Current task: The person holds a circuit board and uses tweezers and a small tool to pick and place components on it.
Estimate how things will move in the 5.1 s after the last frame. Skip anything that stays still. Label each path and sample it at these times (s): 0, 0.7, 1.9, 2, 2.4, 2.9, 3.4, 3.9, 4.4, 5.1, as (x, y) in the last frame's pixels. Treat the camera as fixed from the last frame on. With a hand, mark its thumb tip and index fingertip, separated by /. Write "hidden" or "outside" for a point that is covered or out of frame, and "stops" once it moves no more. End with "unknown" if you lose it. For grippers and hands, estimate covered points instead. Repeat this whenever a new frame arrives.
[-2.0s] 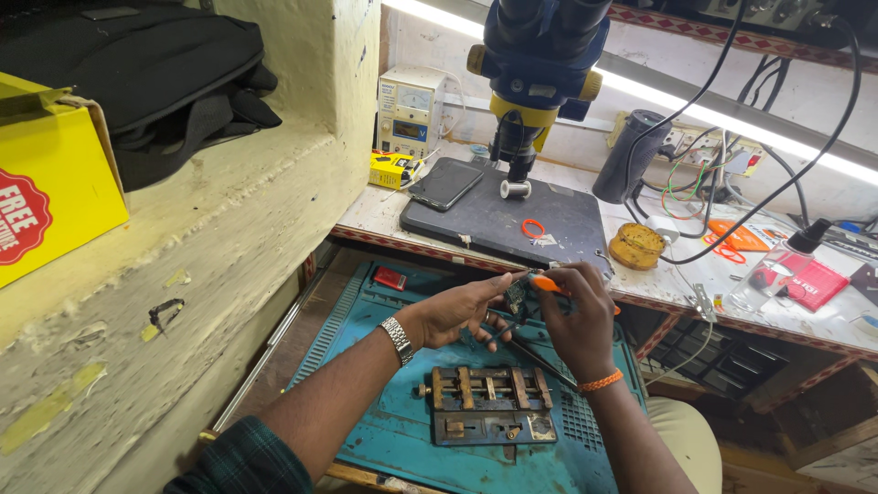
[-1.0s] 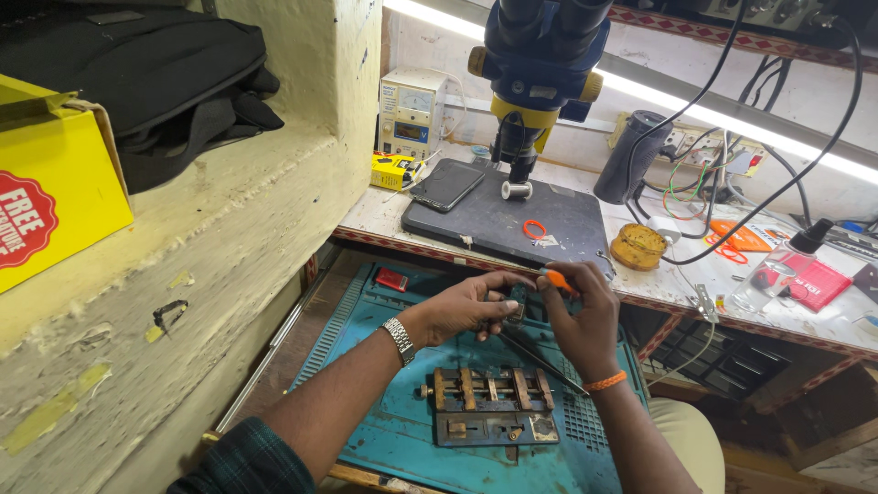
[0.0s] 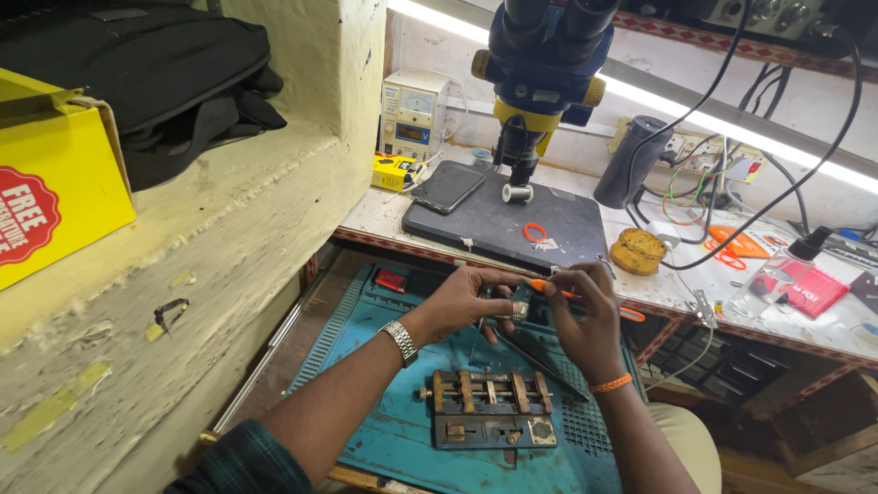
small green circuit board: (519, 302) (515, 301) (515, 295) (514, 296) (515, 298) (516, 294) (502, 302) (496, 302) (505, 296) (508, 298)
orange and white toothbrush: (586, 299) (576, 300) (578, 302) (573, 304) (590, 296) (612, 296) (559, 305) (553, 303) (567, 301) (570, 305)
right hand: (544, 285)/(547, 281) (536, 289)/(541, 285) (534, 290)/(541, 292) (529, 295)/(535, 294) (542, 283)/(547, 283) (572, 276)/(579, 278) (522, 296)/(526, 291) (518, 298)/(523, 291) (529, 289)/(534, 287) (529, 290)/(539, 290)

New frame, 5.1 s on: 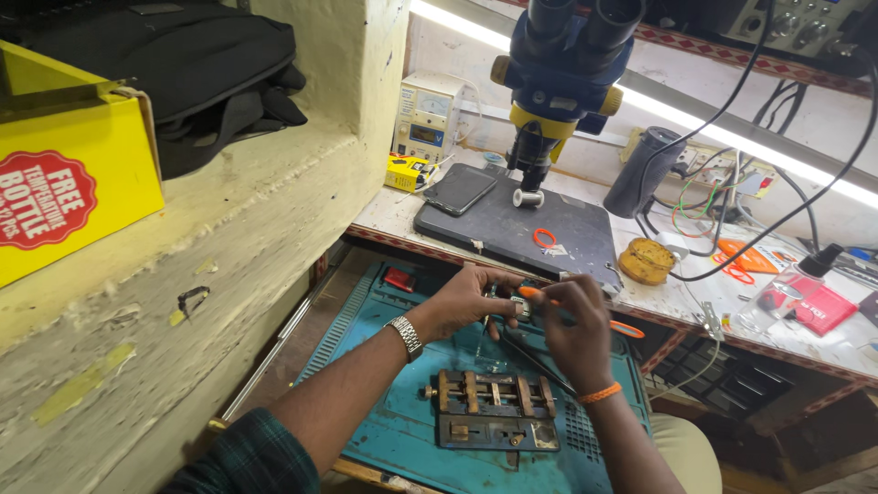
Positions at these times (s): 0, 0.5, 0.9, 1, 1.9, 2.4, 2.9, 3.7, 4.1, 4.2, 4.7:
orange and white toothbrush: (580, 312) (579, 310) (600, 310) (588, 312) (592, 311) (596, 310) (587, 309) stops
right hand: (539, 294)/(549, 295) (535, 299)/(544, 298) (558, 289)/(569, 292) (547, 293)/(559, 296) (544, 297)/(554, 297) (546, 296)/(556, 298) (542, 297)/(554, 301) (534, 300)/(545, 302) (535, 301)/(546, 292) (535, 301)/(546, 285) (534, 305)/(541, 283)

